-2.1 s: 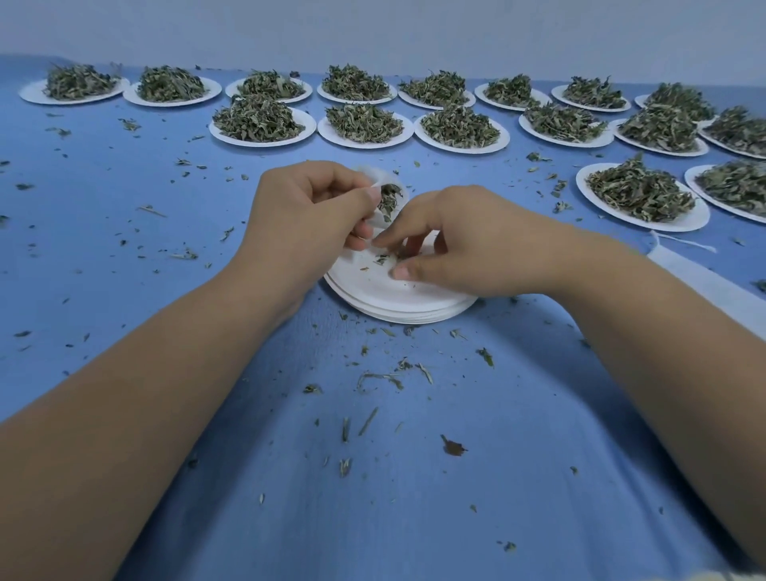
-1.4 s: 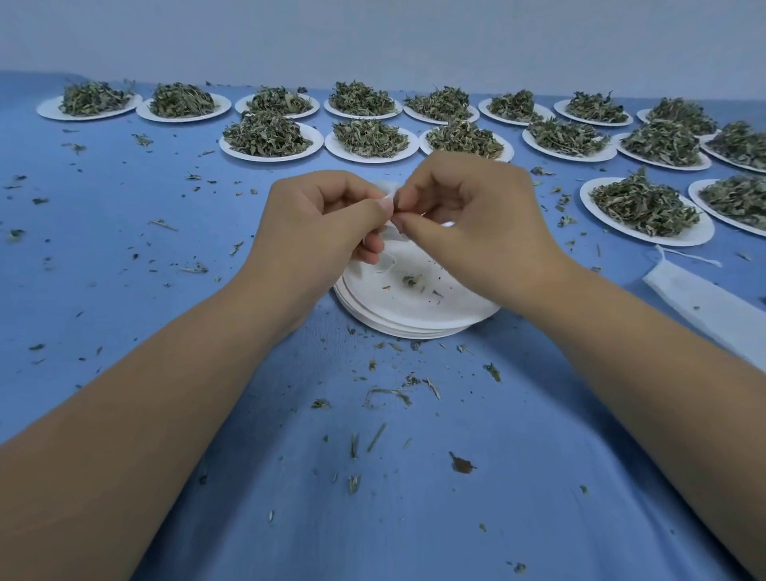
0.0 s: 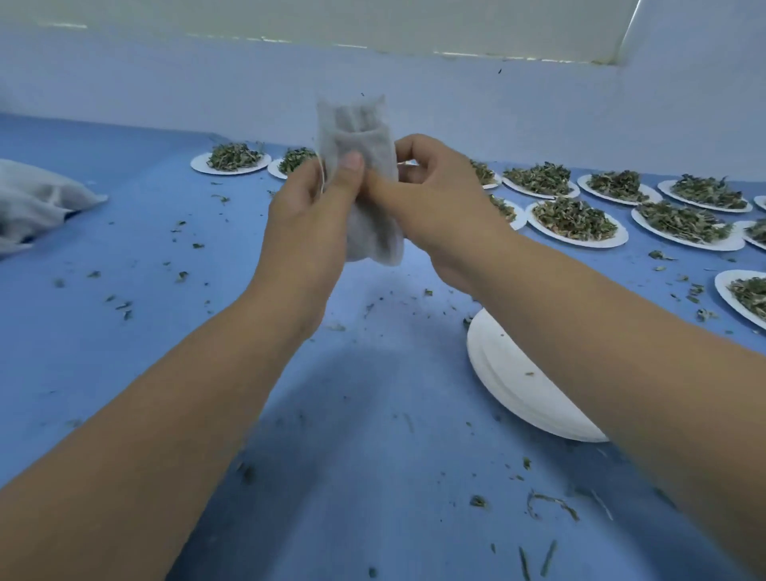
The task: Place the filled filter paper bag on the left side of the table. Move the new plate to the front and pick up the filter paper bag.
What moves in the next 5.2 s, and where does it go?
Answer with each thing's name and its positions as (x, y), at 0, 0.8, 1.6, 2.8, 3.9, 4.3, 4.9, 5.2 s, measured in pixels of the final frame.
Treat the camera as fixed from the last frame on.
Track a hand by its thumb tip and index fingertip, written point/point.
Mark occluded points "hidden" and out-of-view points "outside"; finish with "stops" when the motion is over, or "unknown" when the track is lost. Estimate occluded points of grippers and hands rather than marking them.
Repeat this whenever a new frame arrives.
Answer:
filled white filter paper bag: (360, 181) (32, 133) (15, 172) stops
white paper plate: (231, 162) (231, 162) (231, 162) (231, 162) (244, 159) (230, 171) (242, 233) (265, 258)
heap of dried herbs: (233, 156) (233, 156) (233, 156) (233, 156) (243, 153) (228, 163) (241, 220) (263, 245)
left hand: (353, 156)/(362, 187) (22, 204)/(40, 200) (55, 211)/(62, 205) (273, 173)/(267, 161) (226, 171)/(230, 170) (199, 181)/(213, 178) (228, 256)/(238, 255) (303, 293)/(314, 287)
right hand: (349, 173)/(373, 178) (33, 136)/(59, 130) (25, 119)/(44, 142) (329, 161)/(330, 153) (258, 187)/(255, 188) (268, 194)/(271, 193) (294, 236)/(287, 211) (343, 244)/(327, 219)

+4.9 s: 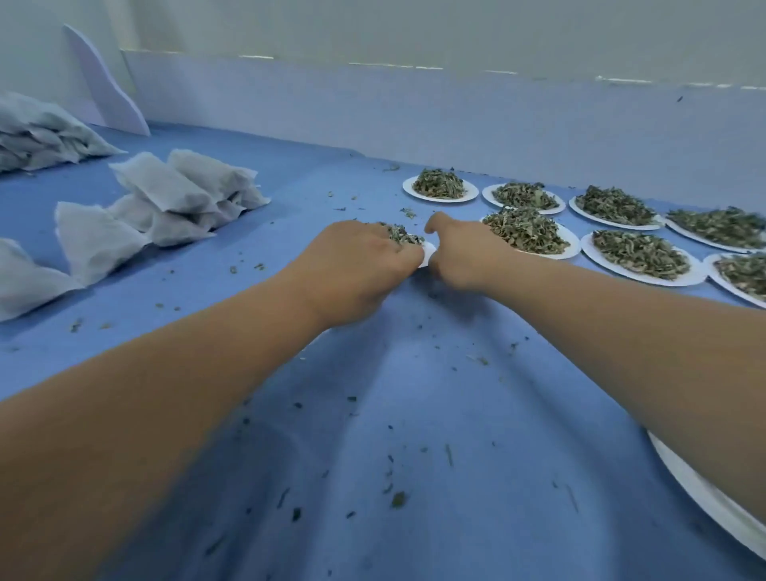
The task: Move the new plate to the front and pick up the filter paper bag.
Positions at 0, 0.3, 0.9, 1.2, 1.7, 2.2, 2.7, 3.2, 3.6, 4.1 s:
white paper plate: (395, 249) (416, 277) (422, 285) (481, 296) outside outside outside stops
white drawstring filter paper bag: hidden hidden hidden hidden hidden hidden hidden outside outside (721, 275)
heap of dried herbs: (397, 236) (418, 264) (419, 275) (483, 286) outside outside outside stops
left hand: (377, 268)/(390, 270) (448, 319)/(459, 314) (360, 265)/(359, 244) (407, 261)/(411, 250) (662, 340)/(687, 326) (672, 384)/(697, 390) outside outside outside (661, 261)/(669, 268)
right hand: (433, 257)/(428, 231) (489, 273)/(470, 244) (459, 317)/(461, 240) (530, 346)/(525, 242) outside outside outside outside outside (673, 271)/(666, 264)

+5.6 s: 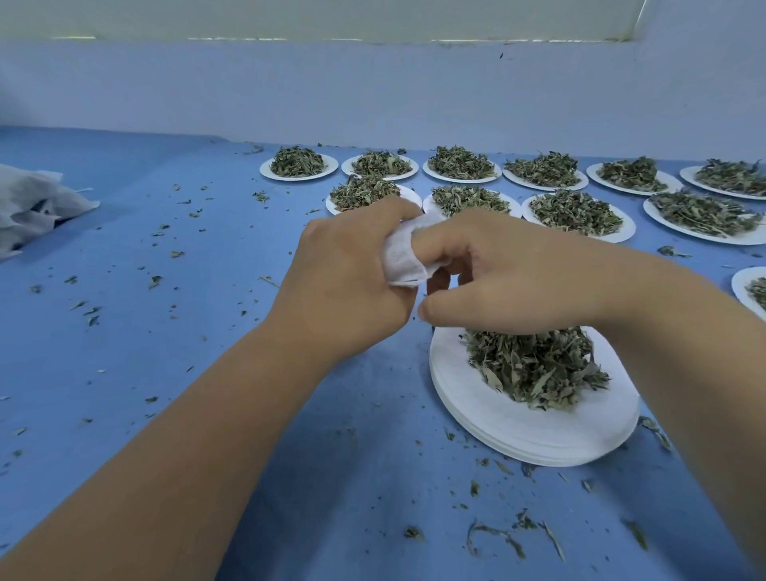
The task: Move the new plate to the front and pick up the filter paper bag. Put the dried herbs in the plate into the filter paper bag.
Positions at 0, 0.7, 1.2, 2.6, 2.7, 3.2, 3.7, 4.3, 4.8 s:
white drawstring filter paper bag: (408, 252) (441, 288) (456, 305) (474, 320) (478, 321) (500, 305) (526, 286) (535, 284) (549, 290)
heap of dried herbs: (535, 363) (519, 344) (546, 308) (533, 360) (535, 360) (566, 365) (562, 366) (558, 370) (554, 370)
left hand: (415, 270)/(422, 220) (418, 300)/(425, 258) (441, 308)/(453, 270) (477, 328)/(479, 289) (470, 327)/(498, 266) (506, 314)/(573, 220) (490, 314)/(544, 227) (494, 291)/(501, 285) (521, 292)/(512, 281)
right hand: (425, 306)/(411, 308) (486, 372)/(464, 321) (506, 318)/(502, 273) (503, 319)/(474, 300) (498, 319)/(475, 305) (522, 312)/(521, 252) (527, 296)/(529, 240) (514, 294)/(527, 277) (540, 291)/(542, 279)

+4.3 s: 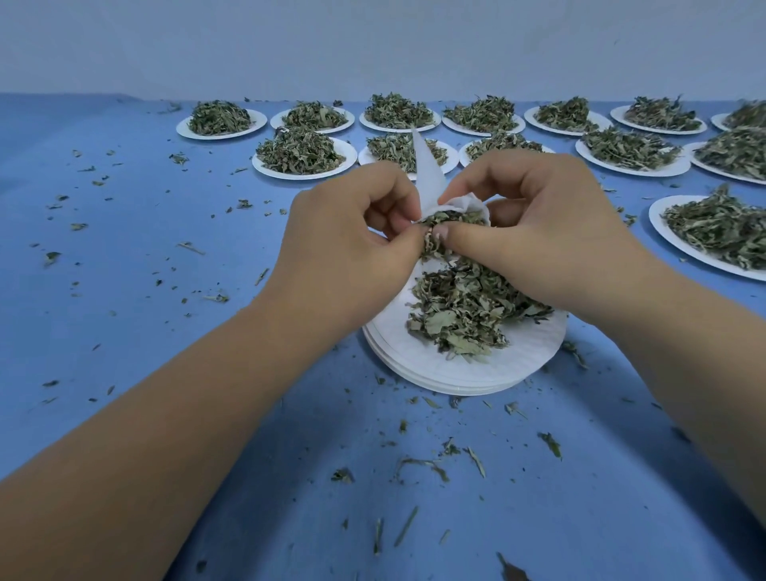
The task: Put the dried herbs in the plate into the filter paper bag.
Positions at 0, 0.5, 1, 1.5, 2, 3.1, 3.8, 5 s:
white drawstring filter paper bag: (440, 212) (456, 216) (437, 211) (444, 219) (429, 211) (416, 208) (415, 205) (364, 202)
heap of dried herbs: (469, 300) (469, 302) (461, 313) stops
left hand: (414, 231)/(418, 222) (441, 229)/(428, 217) (421, 230)/(432, 191) (436, 229)/(446, 182) (419, 225)/(431, 187) (395, 201)/(391, 175) (396, 180)/(389, 158) (369, 239)/(374, 196)
right hand: (435, 232)/(443, 212) (461, 228)/(461, 214) (436, 224)/(434, 194) (440, 230)/(450, 213) (434, 222)/(438, 197) (495, 221)/(452, 228) (425, 248)/(413, 216) (432, 208)/(417, 198)

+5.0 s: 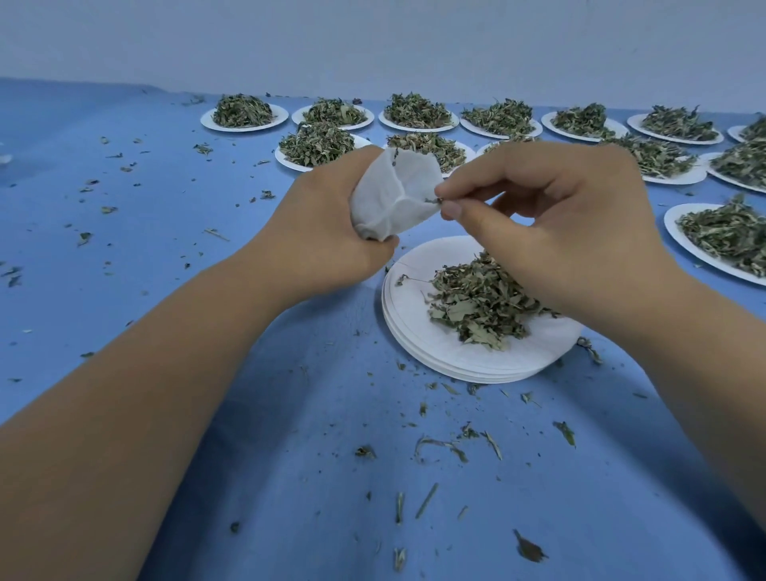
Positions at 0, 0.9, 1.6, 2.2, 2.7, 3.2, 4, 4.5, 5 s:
white drawstring filter paper bag: (394, 194) (413, 201) (374, 189) (411, 227) (409, 241) (408, 233) (431, 246) (428, 258) (438, 267)
heap of dried herbs: (483, 300) (483, 300) (483, 300) (473, 299) (475, 269) (471, 284) (487, 238) (485, 258) (480, 271)
left hand: (394, 231)/(404, 188) (420, 230)/(427, 183) (371, 214)/(380, 176) (404, 249)/(418, 213) (379, 248)/(401, 207) (382, 245)/(403, 201) (402, 255)/(422, 218) (410, 261)/(415, 231) (423, 271)/(416, 260)
right hand: (460, 201)/(447, 191) (468, 220)/(428, 200) (431, 256)/(411, 248) (433, 287)/(430, 286) (442, 275)/(436, 256) (451, 313)/(440, 256) (458, 262)/(452, 232) (450, 281)/(442, 254) (464, 266)/(464, 246)

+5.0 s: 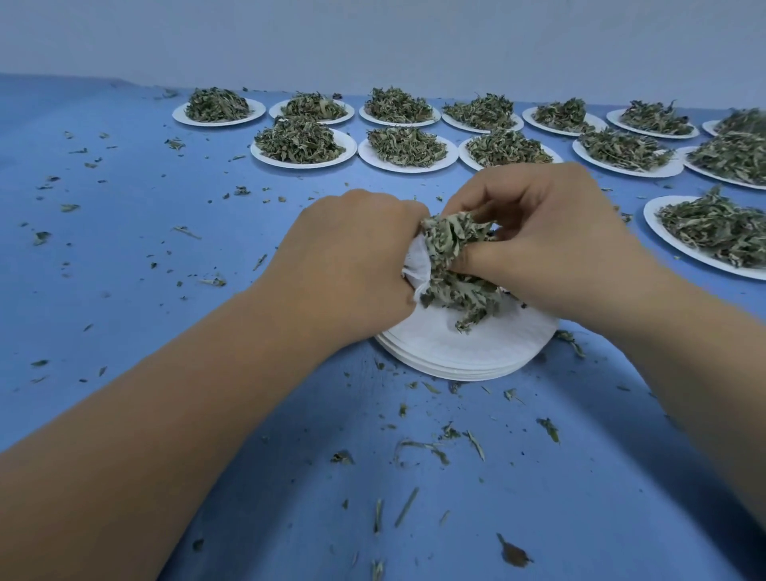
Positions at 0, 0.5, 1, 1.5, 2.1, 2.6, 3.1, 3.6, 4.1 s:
white drawstring filter paper bag: (418, 261) (403, 250) (405, 252) (430, 275) (455, 221) (435, 216) (465, 219) (473, 209) (442, 207)
heap of dried herbs: (458, 264) (441, 262) (446, 281) (465, 297) (469, 281) (450, 268) (460, 277) (462, 284) (454, 277)
left hand: (403, 266)/(394, 255) (394, 257)/(378, 253) (382, 258)/(375, 250) (420, 271)/(444, 252) (439, 224)/(434, 205) (407, 217)/(416, 210) (432, 237)/(438, 220) (450, 246)/(448, 226) (423, 227)/(418, 211)
right hand: (444, 260)/(443, 238) (445, 245)/(429, 236) (426, 249)/(426, 230) (439, 269)/(431, 206) (457, 224)/(474, 191) (464, 234)/(440, 201) (454, 230)/(470, 211) (469, 217)/(481, 205) (443, 214)/(454, 212)

